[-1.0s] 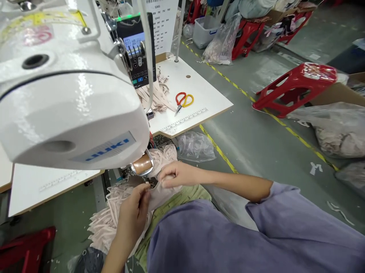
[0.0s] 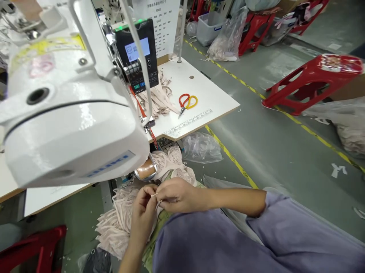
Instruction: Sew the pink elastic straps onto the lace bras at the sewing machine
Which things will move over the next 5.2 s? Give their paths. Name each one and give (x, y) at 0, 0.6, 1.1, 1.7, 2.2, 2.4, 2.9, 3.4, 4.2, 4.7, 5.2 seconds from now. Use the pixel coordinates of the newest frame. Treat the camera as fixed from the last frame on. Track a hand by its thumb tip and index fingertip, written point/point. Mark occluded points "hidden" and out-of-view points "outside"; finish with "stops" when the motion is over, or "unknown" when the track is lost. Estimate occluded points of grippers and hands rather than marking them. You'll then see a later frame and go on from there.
pale pink lace bra: (159, 202) (157, 201) (161, 197) (162, 198) (162, 198) (160, 195) (157, 181) (154, 182) (155, 170) stops
left hand: (154, 192)/(154, 196) (150, 195)/(154, 192) (154, 199)/(157, 194) (154, 197)/(157, 196) (156, 193)/(158, 191) (154, 190)/(150, 200) (139, 183)/(143, 176) (139, 181)/(142, 171) (143, 180)/(145, 167) (149, 178)/(145, 170) (154, 179)/(149, 168)
right hand: (160, 202)/(161, 206) (158, 194)/(155, 196) (163, 187)/(164, 192) (161, 194)/(158, 195) (163, 194)/(159, 194) (159, 190)/(157, 191) (149, 167)/(156, 168) (150, 172)/(145, 167) (154, 160)/(142, 156) (152, 156)/(142, 157) (153, 156)/(140, 153)

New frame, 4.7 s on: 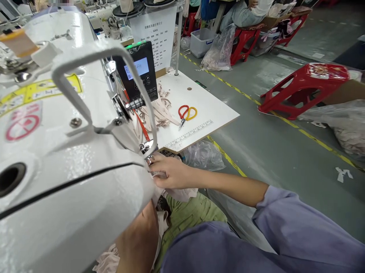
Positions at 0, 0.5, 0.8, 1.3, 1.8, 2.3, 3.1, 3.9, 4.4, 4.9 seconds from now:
red and yellow scissors: (186, 114) (186, 114) (186, 114) (186, 114) (186, 114) (186, 114) (186, 114) (188, 116) (199, 215) (173, 217)
pale pink lace bra: (160, 191) (159, 190) (158, 192) (156, 195) (156, 249) (140, 243) (157, 227) (158, 220) (159, 216) (161, 230)
left hand: (153, 202)/(148, 193) (159, 203)/(153, 190) (151, 204)/(146, 192) (139, 207)/(133, 198) (135, 237)/(147, 229) (124, 232)/(126, 227) (143, 218)/(147, 210) (174, 154)/(170, 146) (144, 216)/(149, 214) (149, 222)/(155, 225)
right hand: (156, 178)/(145, 179) (156, 177)/(142, 175) (155, 180)/(141, 177) (155, 184)/(145, 168) (157, 255)/(156, 245) (136, 215)/(138, 215) (146, 216)/(145, 210) (195, 115)/(192, 112) (209, 225)/(195, 206) (180, 228)/(168, 214)

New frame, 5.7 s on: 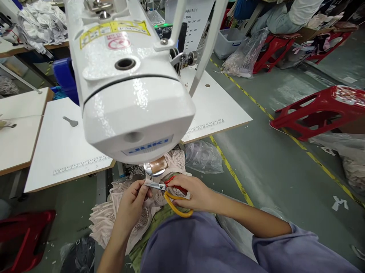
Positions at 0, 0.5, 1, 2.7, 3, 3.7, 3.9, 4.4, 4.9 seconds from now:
red and yellow scissors: (171, 193) (184, 189) (197, 118) (202, 117) stops
pale pink lace bra: (157, 197) (158, 190) (171, 189) (179, 155) (182, 156) (177, 157) (181, 155) (184, 158) (171, 189)
pink elastic strap: hidden hidden hidden hidden hidden hidden hidden (162, 137) (179, 186)
left hand: (148, 183)/(151, 192) (143, 182)/(146, 183) (138, 179)/(140, 176) (154, 174)/(152, 163) (154, 176)/(151, 162) (152, 175)/(152, 166) (155, 174)/(156, 165) (152, 175)/(152, 167) (163, 194)/(158, 177)
right hand: (174, 202)/(167, 187) (187, 194)/(179, 182) (197, 127)/(194, 123) (156, 143)/(159, 141) (155, 144)/(159, 144) (155, 143)/(156, 144) (158, 142)/(159, 143) (161, 143)/(161, 142) (176, 198)/(174, 197)

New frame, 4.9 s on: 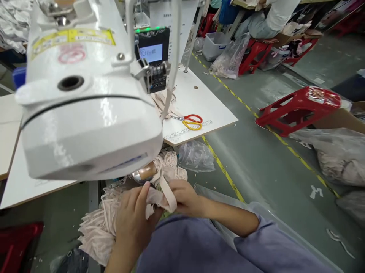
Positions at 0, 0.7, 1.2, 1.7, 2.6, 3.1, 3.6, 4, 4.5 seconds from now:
pale pink lace bra: (155, 200) (154, 212) (177, 252) (121, 209) stops
pale pink lace bra: hidden (169, 176) (172, 177) (189, 190) (171, 206) (167, 211) (176, 203) (164, 195) (158, 193)
pink elastic strap: (168, 193) (166, 211) (180, 221) hidden hidden hidden hidden hidden hidden
pink elastic strap: hidden hidden hidden hidden (186, 123) (167, 179) (163, 182) (158, 159) hidden
left hand: (152, 201)/(146, 185) (147, 205)/(151, 204) (160, 224)/(162, 224) (136, 182)/(130, 179) (154, 191)/(156, 193) (149, 198)/(154, 195) (157, 197)/(159, 192) (147, 188)/(152, 176) (144, 182)/(147, 177)
right hand: (164, 206)/(163, 205) (166, 226)/(164, 230) (179, 182)/(166, 179) (182, 194)/(178, 192) (178, 112)/(170, 120) (169, 190)/(161, 195) (160, 182)/(153, 188) (157, 154)/(153, 161) unknown

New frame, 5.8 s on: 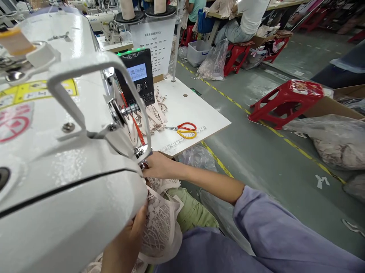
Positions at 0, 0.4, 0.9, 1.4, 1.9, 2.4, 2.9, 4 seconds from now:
pale pink lace bra: (159, 226) (164, 222) (162, 208) (164, 207) (164, 204) (165, 204) (166, 201) (158, 210)
pink elastic strap: (157, 194) (154, 192) (135, 183) (138, 183) (141, 182) (144, 181) (142, 182) (137, 185)
left hand: (143, 203)/(144, 194) (145, 201)/(145, 194) (140, 209)/(141, 202) (146, 214)/(147, 203) (150, 211)/(138, 197) (158, 208)/(150, 190) (157, 205)/(149, 187) (146, 204)/(124, 196)
right hand: (138, 172)/(135, 170) (138, 172)/(135, 170) (132, 172)/(132, 169) (136, 171)/(136, 168) (139, 171)/(139, 171) (140, 169)/(138, 169) (140, 167)/(135, 167) (150, 196)/(155, 183)

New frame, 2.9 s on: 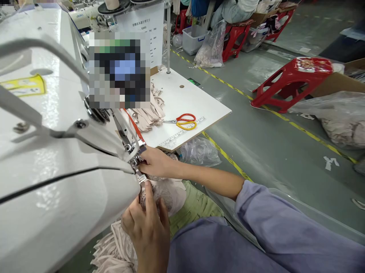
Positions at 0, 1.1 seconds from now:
pale pink lace bra: (167, 195) (159, 204)
left hand: (159, 200)/(149, 183) (147, 199)/(125, 193)
right hand: (139, 164)/(134, 164) (150, 192)/(154, 179)

